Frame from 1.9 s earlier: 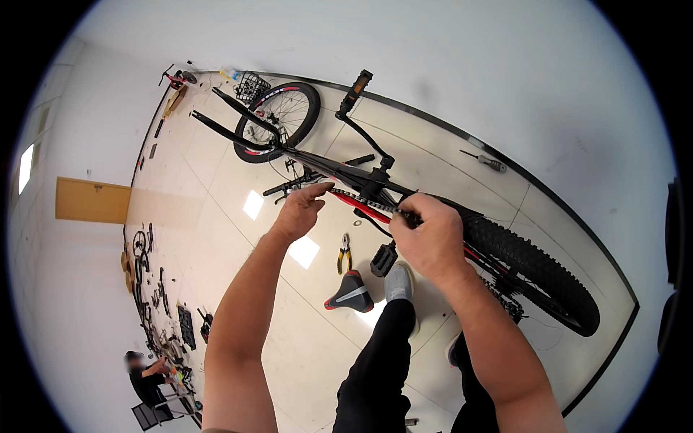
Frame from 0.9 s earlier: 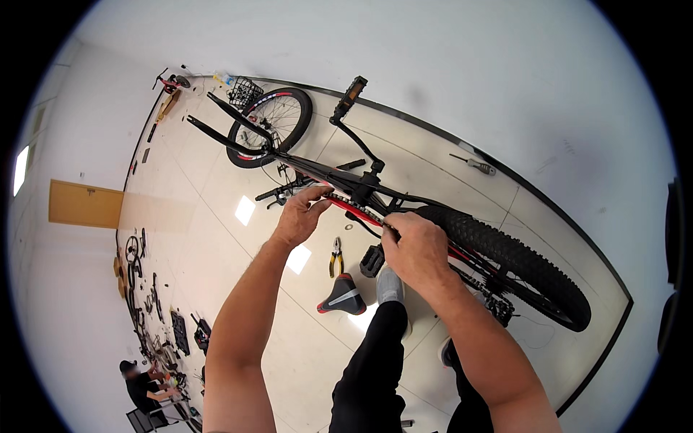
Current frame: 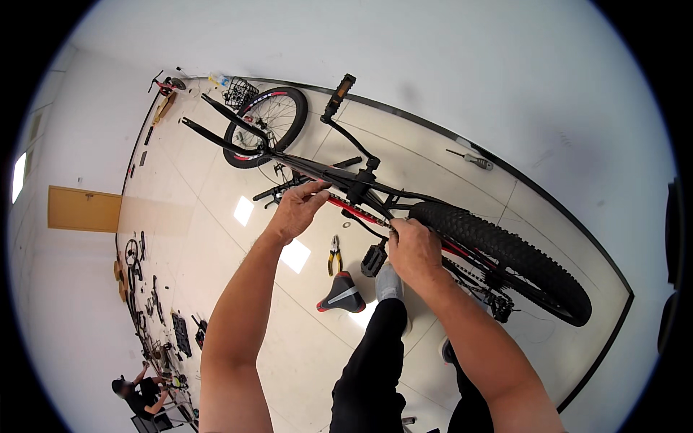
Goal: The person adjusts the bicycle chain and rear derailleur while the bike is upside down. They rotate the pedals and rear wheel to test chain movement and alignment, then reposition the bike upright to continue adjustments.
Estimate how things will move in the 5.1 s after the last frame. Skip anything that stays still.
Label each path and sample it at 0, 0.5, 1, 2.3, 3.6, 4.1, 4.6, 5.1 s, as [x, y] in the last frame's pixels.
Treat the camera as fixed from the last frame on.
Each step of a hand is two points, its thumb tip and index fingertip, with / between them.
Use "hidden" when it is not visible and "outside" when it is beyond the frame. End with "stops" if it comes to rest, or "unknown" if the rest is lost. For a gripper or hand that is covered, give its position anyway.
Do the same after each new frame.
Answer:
bicycle chain: [379, 220] [381, 222] [374, 219] [416, 247] [391, 215] [366, 213] [371, 242] [367, 244]
red chainring crankset with black pedals: [356, 208] [358, 209] [360, 211] [354, 210] [340, 199] [344, 206] [368, 230] [371, 232]
left hand: [327, 193]/[330, 187] [336, 194]/[331, 189] [342, 199]/[325, 183] [344, 208]/[315, 190] [333, 230]/[328, 201] [312, 214]/[317, 205] [355, 228]/[369, 225] [372, 235]/[385, 240]
right hand: [393, 234]/[395, 230] [392, 236]/[396, 231] [383, 231]/[383, 220] [391, 336]/[387, 323] [353, 226]/[355, 202] [355, 228]/[356, 211] [372, 237]/[368, 219] [364, 227]/[366, 213]

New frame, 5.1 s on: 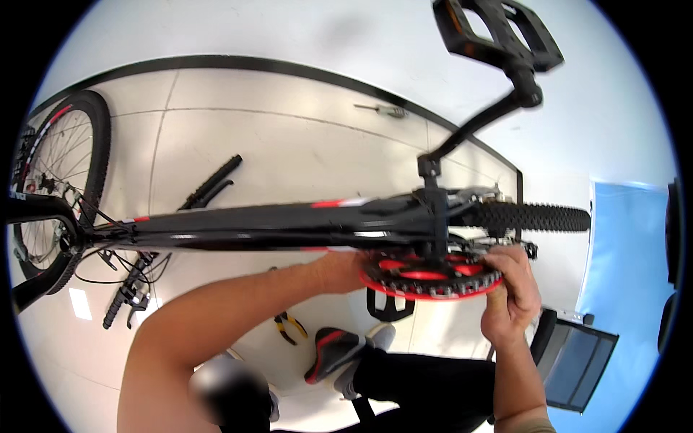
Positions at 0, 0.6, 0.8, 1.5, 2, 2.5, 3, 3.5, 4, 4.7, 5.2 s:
bicycle chain: [449, 290] [439, 267] [439, 265] [484, 244] [438, 262] [432, 265] [434, 266] [440, 268] [439, 272] [438, 268] [437, 266]
red chainring crankset with black pedals: [431, 271] [418, 262] [415, 260] [358, 244] [419, 256] [424, 260] [428, 261] stops
left hand: [385, 269]/[399, 262] [387, 268]/[401, 253] [380, 264]/[396, 250] [342, 251]/[349, 241] [343, 270]/[347, 257] [346, 272]/[353, 257] [352, 272]/[358, 261] [348, 277]/[356, 269] [355, 283]/[360, 273] [349, 269]/[356, 255] [352, 268]/[362, 254]
right hand: [485, 277]/[487, 258] [474, 276]/[480, 257] [473, 274]/[477, 255] [471, 289]/[482, 275] [485, 277]/[495, 263] [485, 277]/[495, 264] [489, 275]/[498, 261] [479, 278]/[488, 261] [478, 284]/[485, 262] stops

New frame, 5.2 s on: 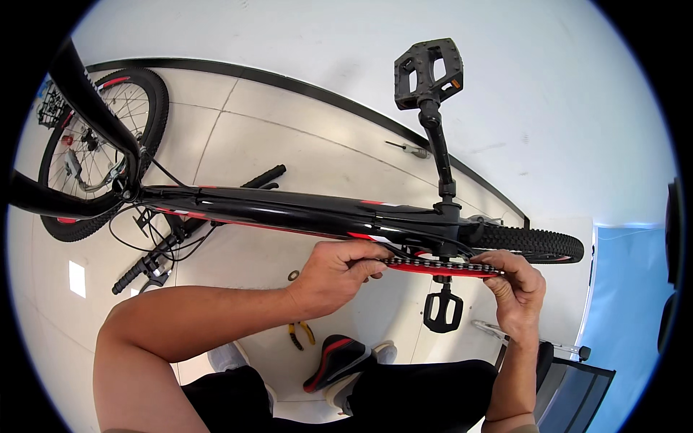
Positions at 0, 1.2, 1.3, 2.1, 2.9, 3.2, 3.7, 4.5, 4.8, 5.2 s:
bicycle chain: [449, 266] [511, 269] [512, 272] [500, 284] [478, 270] [484, 265] [510, 263] [501, 266] [500, 271] [505, 274]
red chainring crankset with black pedals: [444, 265] [412, 257] [406, 255] [384, 240] [419, 248] [424, 251] [435, 257] [450, 264] stops
left hand: [379, 265]/[388, 256] [371, 299]/[380, 253] [374, 295]/[382, 253] [380, 227]/[370, 242] [425, 243]/[424, 203] [434, 244]/[426, 211] [439, 254]/[439, 221] [439, 264]/[469, 238] stops
right hand: [483, 278]/[485, 262] [455, 281]/[467, 255] [454, 280]/[467, 254] [480, 290]/[496, 263] [508, 270]/[499, 272] [514, 267]/[511, 262] [539, 277]/[534, 268] [524, 269]/[524, 263] [526, 269]/[527, 262] [531, 274]/[533, 269]

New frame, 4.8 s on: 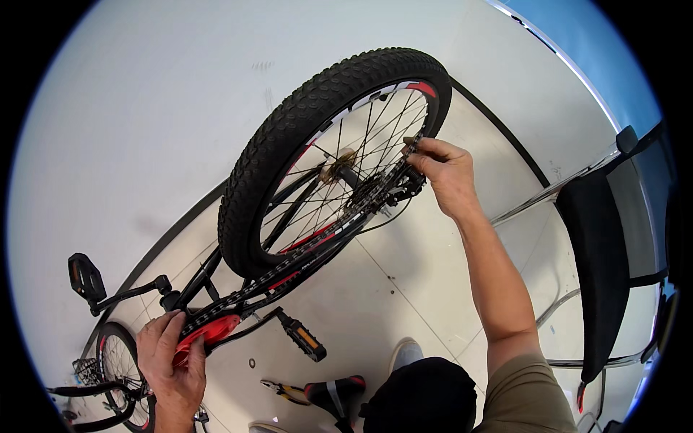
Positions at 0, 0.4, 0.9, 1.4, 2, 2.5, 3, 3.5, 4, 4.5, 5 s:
bicycle chain: [309, 249] [313, 247] [308, 247] [305, 247] [315, 253] [294, 264] [299, 259] [292, 265] [295, 264] [283, 254] [306, 240]
left hand: [195, 343]/[178, 317] [195, 342]/[180, 317] [191, 345]/[176, 323] [188, 342]/[169, 311] [185, 343]/[175, 316] [183, 345]/[169, 317] [189, 353]/[177, 325] [188, 347]/[175, 315] [194, 337]/[181, 311] [188, 336]/[176, 312] [176, 339]/[166, 309]
right hand: [412, 156]/[409, 146] [423, 155]/[420, 145] [418, 152]/[416, 149] [415, 154]/[413, 151] [414, 157]/[412, 145] [399, 144]/[391, 143] [414, 167]/[402, 162] [414, 150]/[404, 147] [416, 141]/[407, 144] [404, 126]/[399, 127] [371, 144]/[361, 138]

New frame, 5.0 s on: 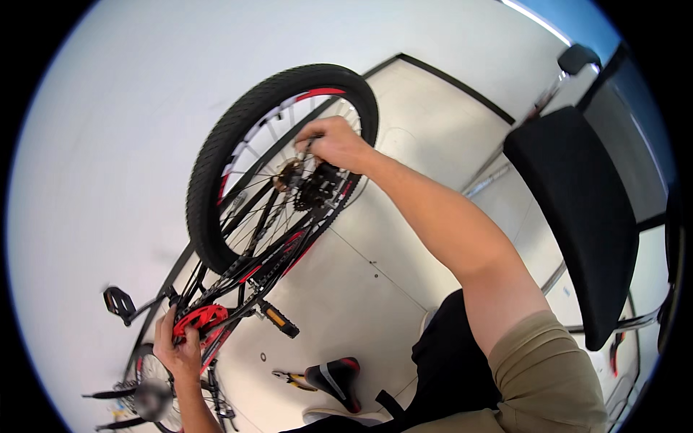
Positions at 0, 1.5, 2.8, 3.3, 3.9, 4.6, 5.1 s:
bicycle chain: [265, 238] [245, 232] [253, 256] [298, 230] [258, 260] [249, 255] [245, 252]
right hand: [307, 147]/[299, 144] [279, 149]/[268, 144] [334, 125]/[340, 127] [330, 134]/[335, 132] [335, 142]/[338, 139] [325, 122]/[335, 123] [322, 113]/[334, 119]

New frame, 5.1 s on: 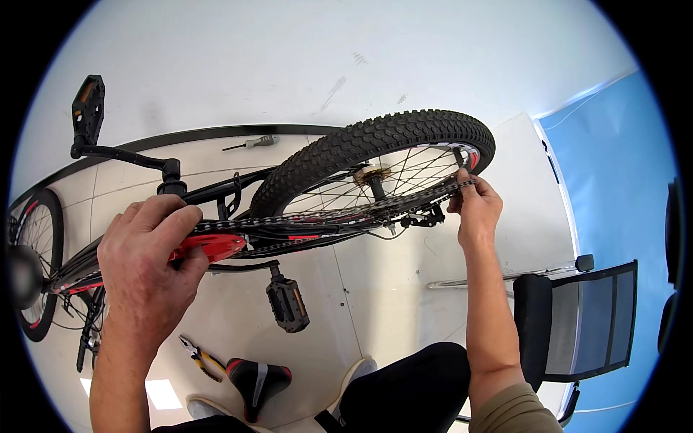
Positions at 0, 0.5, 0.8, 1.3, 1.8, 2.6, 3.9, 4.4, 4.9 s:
bicycle chain: [336, 214] [342, 212] [339, 220] [343, 219] [350, 206] [341, 223] [334, 229] [329, 231] [327, 232]
right hand: [461, 170]/[455, 178] [466, 169]/[462, 172] [460, 172]/[458, 175] [466, 174]/[463, 173] [456, 180]/[452, 184] [447, 188]/[449, 187] [438, 198]/[433, 192] stops

